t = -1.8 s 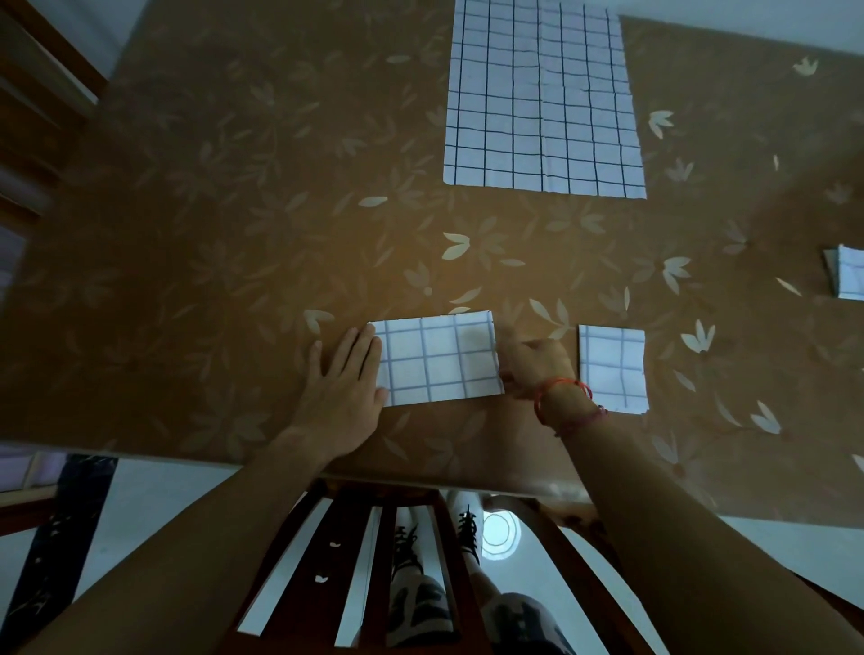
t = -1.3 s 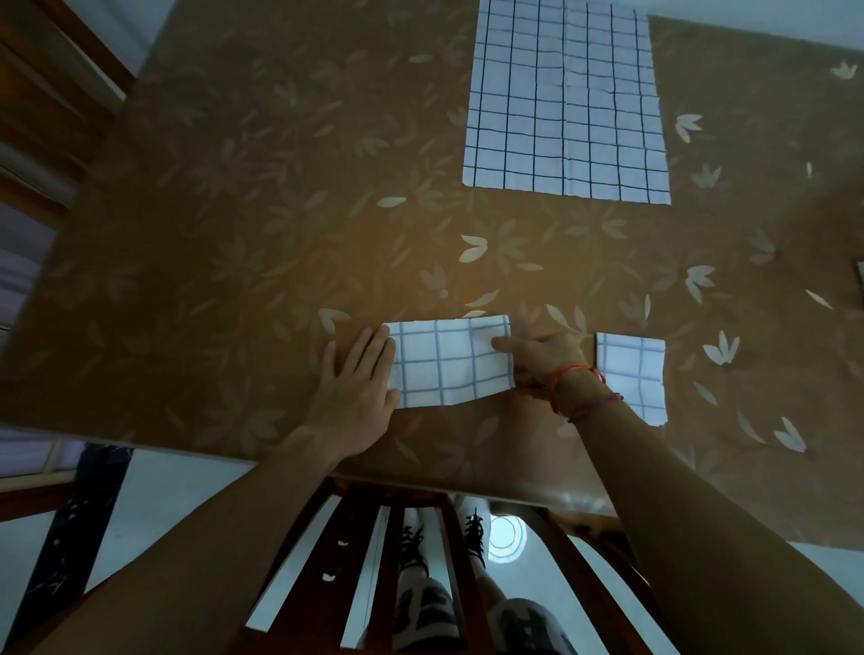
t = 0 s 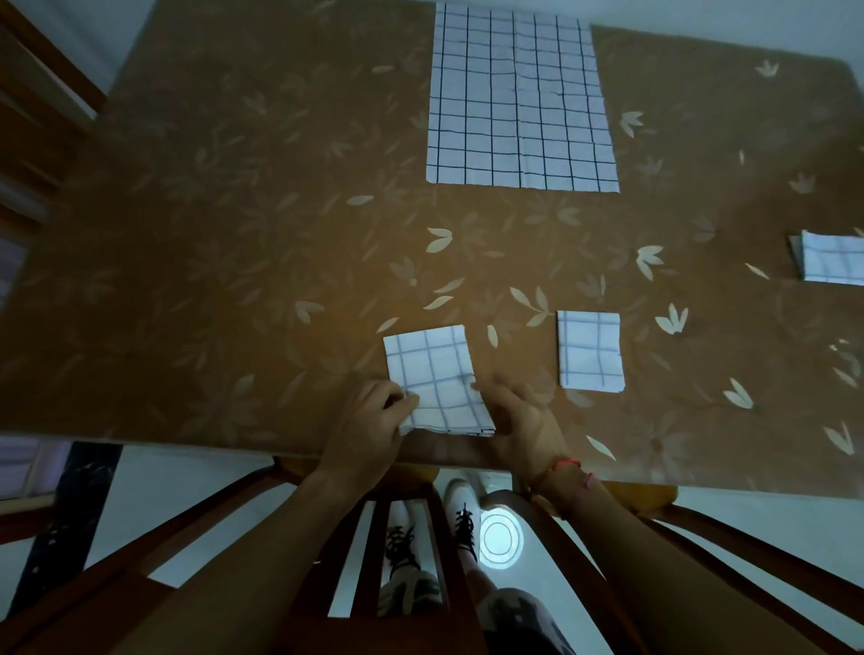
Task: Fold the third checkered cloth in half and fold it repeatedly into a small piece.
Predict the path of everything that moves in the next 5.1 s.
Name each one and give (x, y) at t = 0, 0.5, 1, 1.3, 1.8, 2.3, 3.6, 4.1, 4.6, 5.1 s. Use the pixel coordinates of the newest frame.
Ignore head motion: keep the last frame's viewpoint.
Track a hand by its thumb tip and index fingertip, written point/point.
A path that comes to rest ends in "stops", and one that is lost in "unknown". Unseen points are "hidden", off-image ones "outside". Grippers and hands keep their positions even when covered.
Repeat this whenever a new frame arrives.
white checkered cloth: (436, 382) (429, 366) (426, 361) (428, 360) (430, 359) (429, 358) (428, 361) (420, 359) (338, 334) (253, 329)
left hand: (400, 415)/(410, 392) (396, 388)/(395, 394) (386, 366)/(387, 357) (384, 359)/(386, 342) (383, 370)/(391, 343) (386, 370)/(393, 336) (400, 354)/(406, 309) (396, 348)/(401, 346) (295, 342)/(292, 332) (211, 331)/(203, 320)
right hand: (500, 428)/(475, 426) (483, 402)/(491, 393) (458, 365)/(462, 361) (459, 361)/(464, 377) (457, 351)/(466, 372) (458, 346)/(472, 352) (440, 373)/(455, 336) unknown

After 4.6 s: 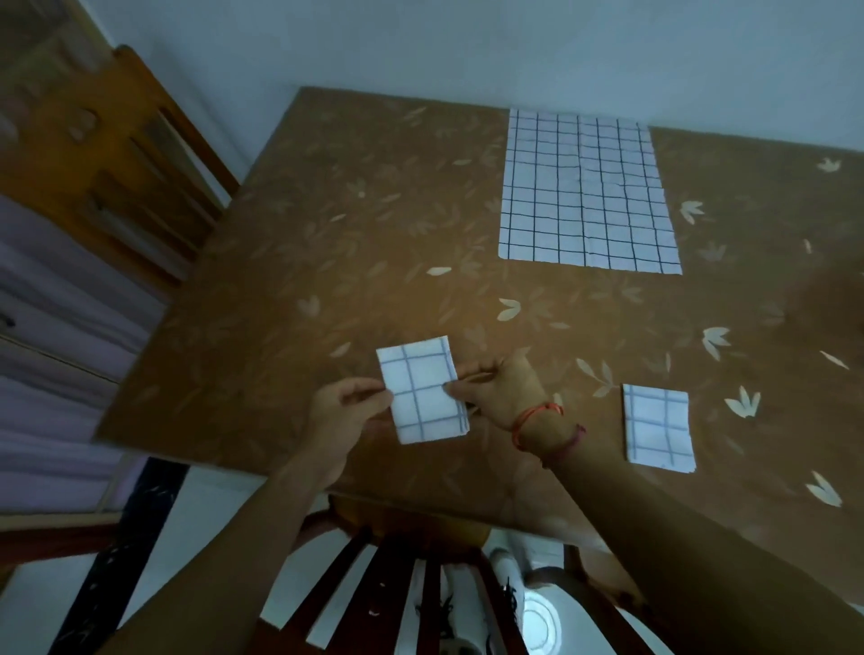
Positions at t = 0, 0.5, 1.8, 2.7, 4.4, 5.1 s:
white checkered cloth: (423, 390) (369, 381) (333, 367) stops
left hand: (389, 396)/(387, 386) (320, 379)/(316, 369) (280, 349)/(283, 344) (274, 341)/(282, 333) (276, 359)/(279, 358) (276, 356)/(278, 355)
right hand: (455, 407)/(460, 404) (379, 385)/(387, 388) (327, 359)/(332, 357) (320, 350)/(321, 338) (335, 358)/(341, 362) (332, 366)/(337, 367)

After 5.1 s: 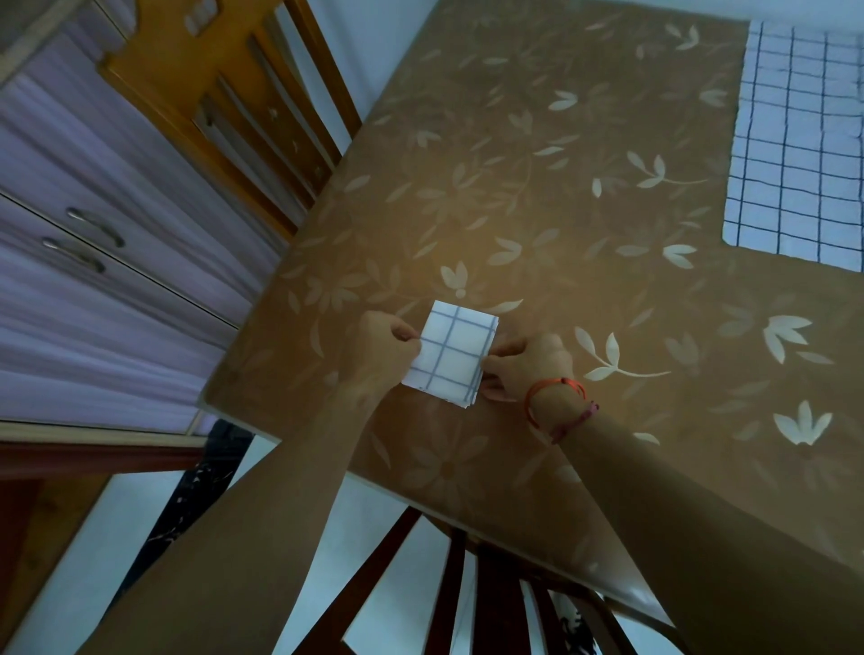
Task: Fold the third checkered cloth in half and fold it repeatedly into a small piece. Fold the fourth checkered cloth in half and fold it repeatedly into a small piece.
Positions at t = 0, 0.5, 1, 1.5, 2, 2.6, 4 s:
white checkered cloth: (803, 143) (803, 143) (803, 143) (803, 143) (803, 143) (803, 143) outside
left hand: (415, 339)/(416, 337) (414, 339)/(416, 336) (458, 331)/(446, 314) (787, 364)/(724, 288) outside (863, 248)/(826, 192) (759, 269)/(769, 267)
right hand: (482, 363)/(484, 362) (483, 368)/(486, 364) (534, 361)/(536, 373) outside outside outside outside

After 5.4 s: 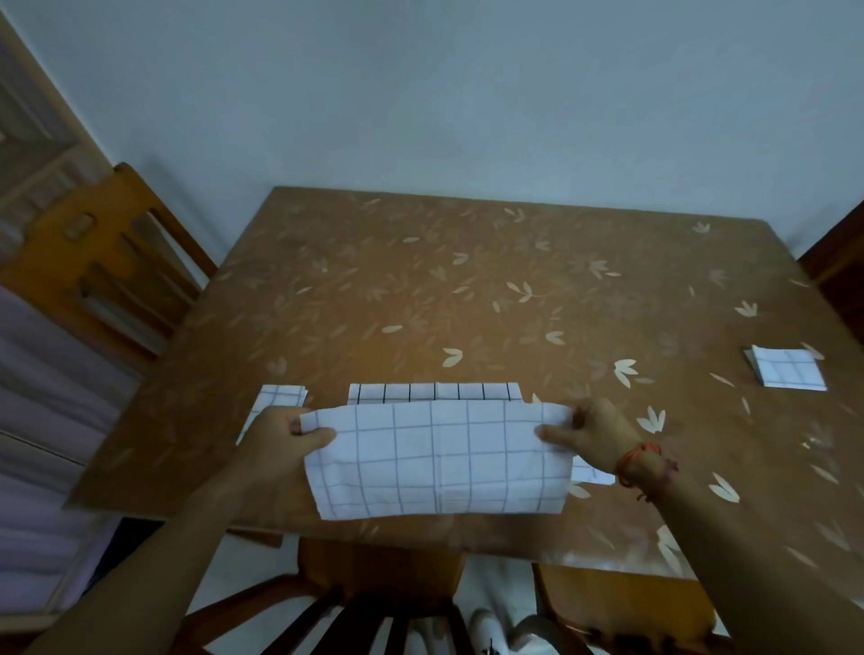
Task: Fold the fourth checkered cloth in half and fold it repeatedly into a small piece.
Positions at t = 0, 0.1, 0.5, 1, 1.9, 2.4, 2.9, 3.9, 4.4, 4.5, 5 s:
white checkered cloth: (436, 452) (437, 459) (438, 459) (437, 465) (436, 465) (436, 465) (437, 462) (435, 431) (434, 438) stops
left hand: (333, 429)/(336, 425) (334, 417)/(334, 410) (348, 413)/(340, 423) (375, 441)/(370, 416) (434, 583)/(423, 527) (399, 584)/(402, 521) (390, 539)/(395, 525) (386, 499)/(398, 472) (413, 534)/(415, 495) (423, 543)/(421, 499) (357, 544)/(336, 506)
right hand: (539, 431)/(553, 434) (532, 419)/(553, 429) (526, 442)/(537, 424) (518, 438)/(528, 422) (442, 586)/(452, 525) (485, 565)/(493, 503) (455, 535)/(468, 487) (467, 487)/(464, 484) (446, 525)/(446, 494) (425, 541)/(432, 495) (498, 546)/(526, 507)

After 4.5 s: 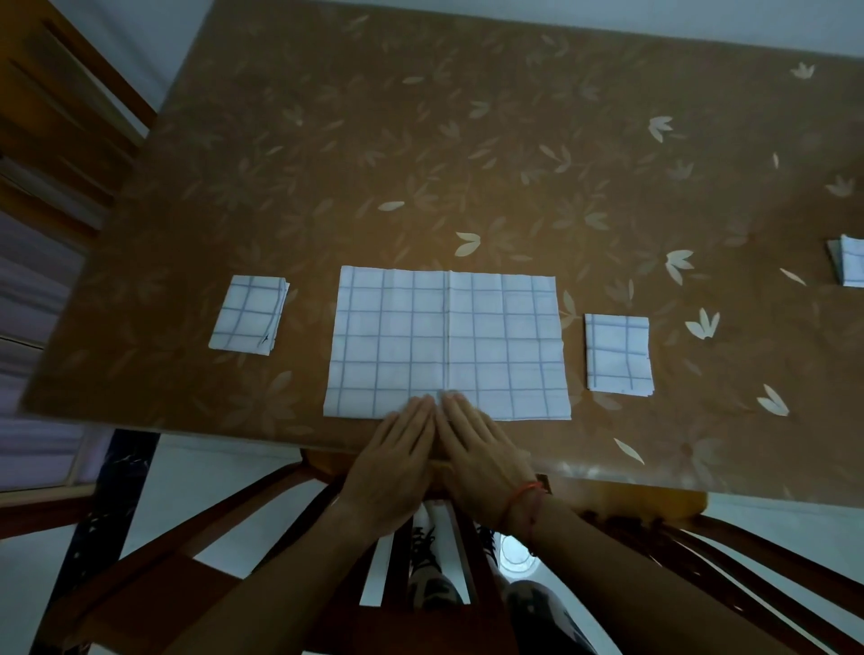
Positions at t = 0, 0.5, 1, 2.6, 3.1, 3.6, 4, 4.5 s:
white checkered cloth: (447, 343) (447, 343) (447, 343) (458, 343) (465, 369) (461, 366) (461, 354) (460, 348)
left hand: (434, 459)/(431, 412) (359, 459)/(334, 416) (434, 447)/(422, 407) (479, 413)/(489, 369) (420, 429)/(458, 400) (392, 435)/(399, 418) (385, 375)/(382, 395) (388, 371)/(381, 345)
right hand: (437, 457)/(443, 408) (517, 462)/(549, 419) (546, 421)/(557, 404) (548, 404)/(541, 347) (703, 400)/(711, 411) (536, 409)/(532, 405) (522, 391)/(524, 385) (520, 363)/(530, 368)

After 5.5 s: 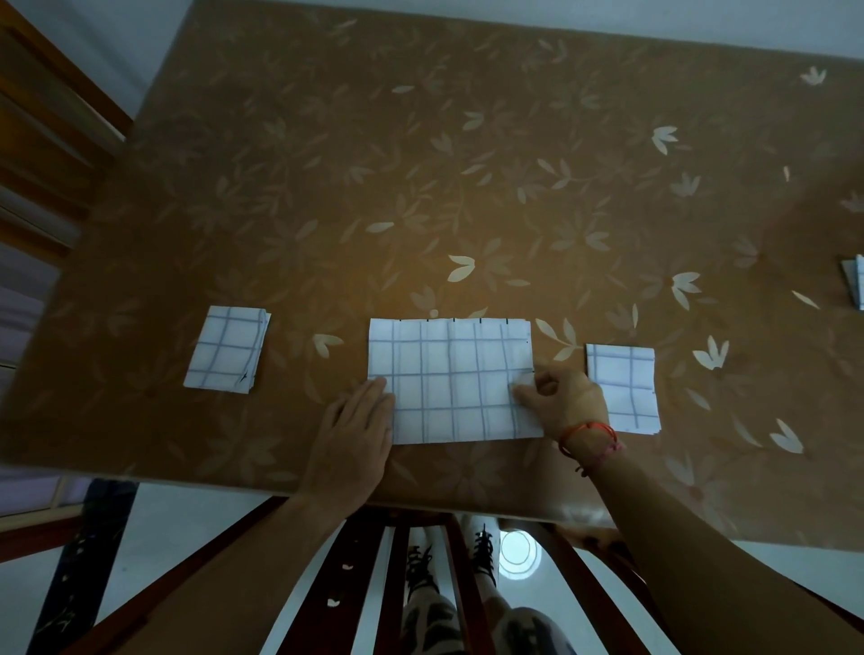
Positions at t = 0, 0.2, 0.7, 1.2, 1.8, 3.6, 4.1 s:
white checkered cloth: (452, 381) (451, 381) (451, 382) (451, 382) (452, 381) hidden (471, 417)
left hand: (385, 424)/(387, 401) (384, 428)/(383, 395) (382, 434)/(376, 392) (383, 430)/(377, 390) (400, 445)/(415, 418) unknown
right hand: (514, 384)/(532, 388) (509, 387)/(532, 365) (427, 495)/(450, 429) (497, 479)/(526, 435) (542, 401)/(546, 403) unknown

